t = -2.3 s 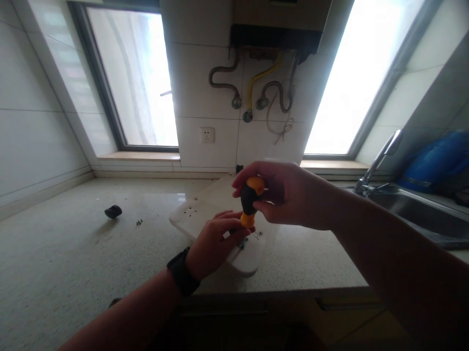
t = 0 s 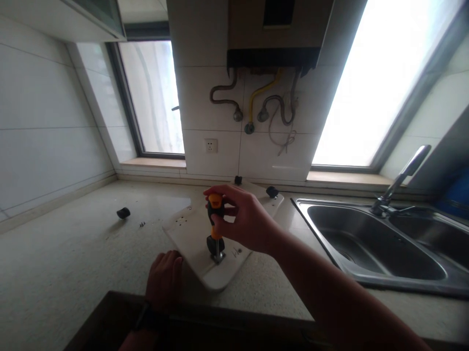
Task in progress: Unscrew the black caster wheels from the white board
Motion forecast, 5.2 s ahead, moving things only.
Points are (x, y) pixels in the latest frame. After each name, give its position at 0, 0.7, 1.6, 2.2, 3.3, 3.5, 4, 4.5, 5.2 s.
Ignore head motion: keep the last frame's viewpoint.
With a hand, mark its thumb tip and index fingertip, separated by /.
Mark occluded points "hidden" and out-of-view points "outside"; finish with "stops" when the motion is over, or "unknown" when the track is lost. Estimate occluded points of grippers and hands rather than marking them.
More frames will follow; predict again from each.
orange and black screwdriver: (216, 222) (212, 220) (215, 212) (215, 216) (220, 215) (218, 218) (215, 215) (225, 221) (226, 219)
left hand: (180, 258)/(184, 264) (178, 259)/(182, 269) (175, 245)/(179, 242) (216, 242)/(221, 240) (219, 240)/(225, 234) (219, 239)/(220, 241) (224, 240)/(215, 236) (220, 243)/(223, 240) (227, 242)/(217, 241)
right hand: (215, 223)/(203, 198) (208, 219)/(203, 196) (206, 211)/(209, 198) (213, 216)/(206, 187) (211, 213)/(212, 193) (213, 216)/(206, 186) (205, 216)/(214, 196) (218, 214)/(217, 185) (220, 218)/(223, 193)

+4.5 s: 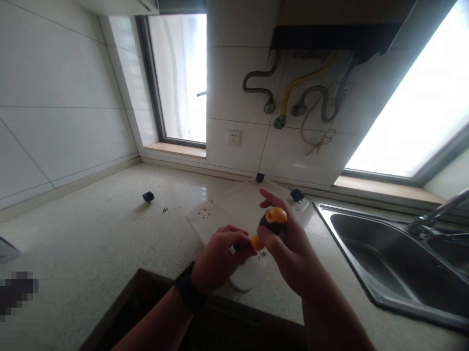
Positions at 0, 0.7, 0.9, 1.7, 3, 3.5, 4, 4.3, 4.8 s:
orange and black screwdriver: (265, 232) (265, 230) (272, 236) (278, 235) (320, 248) (334, 271) (321, 270) stops
small dark screw: hidden hidden hidden (240, 262) (215, 247) (160, 216) (163, 211) (165, 210) hidden
left hand: (253, 250)/(256, 248) (260, 251)/(249, 248) (265, 256)/(251, 250) (237, 265)/(236, 267) (210, 251)/(215, 247) (162, 217)/(157, 218) (164, 212)/(162, 211) (166, 211)/(163, 210) (176, 215)/(174, 214)
right hand: (263, 227)/(262, 194) (267, 233)/(272, 205) (265, 234)/(272, 208) (284, 243)/(292, 211) (341, 245)/(353, 227) (346, 275)/(342, 265) (336, 268)/(333, 263) stops

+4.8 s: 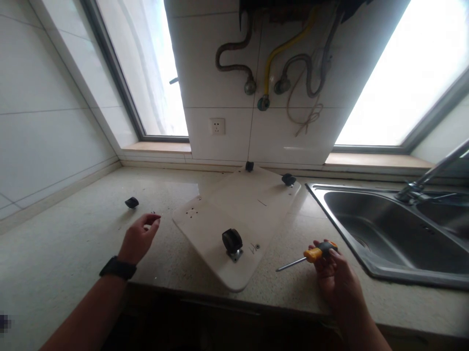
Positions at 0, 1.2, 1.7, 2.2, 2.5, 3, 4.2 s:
orange and black screwdriver: (314, 254) (311, 258) (310, 231) (227, 220) (214, 223) (212, 222) (225, 219)
left hand: (160, 220)/(159, 218) (219, 259)/(230, 241) (211, 258)/(219, 248) (195, 249)/(201, 248) (196, 253)/(208, 253) (198, 257)/(211, 255) (199, 259)/(213, 265)
right hand: (330, 249)/(327, 243) (327, 251)/(325, 243) (332, 222)/(335, 209) (229, 221)/(238, 187) (211, 228)/(218, 195) (205, 224)/(221, 194) (217, 211)/(230, 198)

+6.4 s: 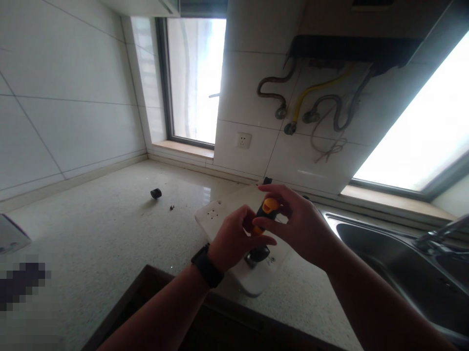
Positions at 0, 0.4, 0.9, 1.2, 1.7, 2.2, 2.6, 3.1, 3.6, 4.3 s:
orange and black screwdriver: (262, 219) (259, 219) (261, 218) (257, 219) (256, 219) (256, 219) (256, 219) (259, 219) (258, 218) (253, 218)
left hand: (275, 240)/(258, 225) (261, 238)/(263, 234) (273, 245)/(253, 227) (258, 250)/(264, 238) (255, 246)/(257, 244) (256, 245)/(249, 245) (257, 247)/(253, 238) (256, 244)/(254, 243) (259, 243)/(249, 241) (252, 244)/(255, 241)
right hand: (256, 219)/(258, 189) (265, 226)/(254, 188) (254, 219)/(256, 190) (261, 222)/(253, 190) (254, 214)/(252, 193) (248, 217)/(249, 194) (261, 221)/(251, 192) (251, 215)/(254, 190) (255, 218)/(250, 190) (259, 219)/(255, 188)

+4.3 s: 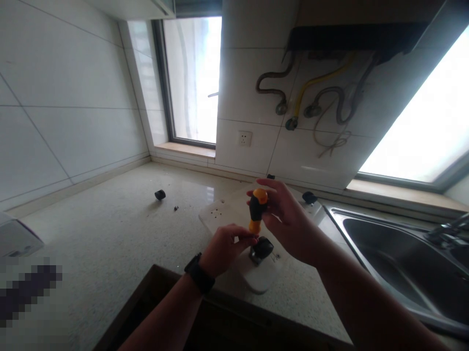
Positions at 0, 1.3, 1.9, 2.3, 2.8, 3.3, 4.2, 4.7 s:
orange and black screwdriver: (256, 215) (259, 215) (267, 225) (275, 223) (305, 241) (310, 254) (330, 281) (326, 283)
small dark screw: hidden hidden hidden hidden (243, 252) (241, 257) (173, 210) (174, 209)
left hand: (256, 242)/(259, 239) (260, 246)/(258, 237) (265, 249)/(254, 244) (271, 249)/(254, 242) (236, 242)/(243, 250) (238, 252)/(237, 260) (173, 212)/(171, 212) (174, 212)/(171, 211)
right hand: (262, 216)/(256, 185) (256, 217)/(258, 191) (259, 221)/(258, 188) (263, 221)/(266, 203) (312, 233)/(318, 229) (314, 254)/(325, 248) (328, 277)/(340, 275) (318, 284)/(329, 272)

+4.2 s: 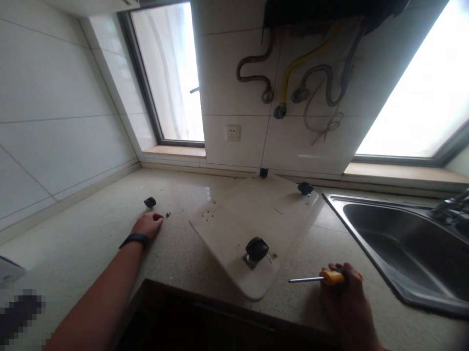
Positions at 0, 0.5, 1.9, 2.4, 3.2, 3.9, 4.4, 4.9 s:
orange and black screwdriver: (331, 278) (327, 279) (329, 286) (331, 290) (352, 275) (280, 182) (260, 179) (274, 172)
white board with casters: (253, 223) (253, 223) (253, 223) (253, 223) (259, 217) (283, 212) (278, 208) (278, 208)
left hand: (163, 220)/(162, 219) (164, 219)/(162, 218) (194, 238)/(186, 231) (243, 267)/(228, 246) (217, 234)/(218, 219) (232, 219)/(235, 207) (227, 208)/(232, 209) (222, 206)/(223, 218)
right hand: (328, 274)/(341, 269) (318, 281)/(330, 267) (334, 267)/(334, 268) (341, 266)/(331, 264) (364, 246)/(358, 247) (273, 172)/(281, 170) (253, 178)/(264, 170) (270, 168)/(282, 151)

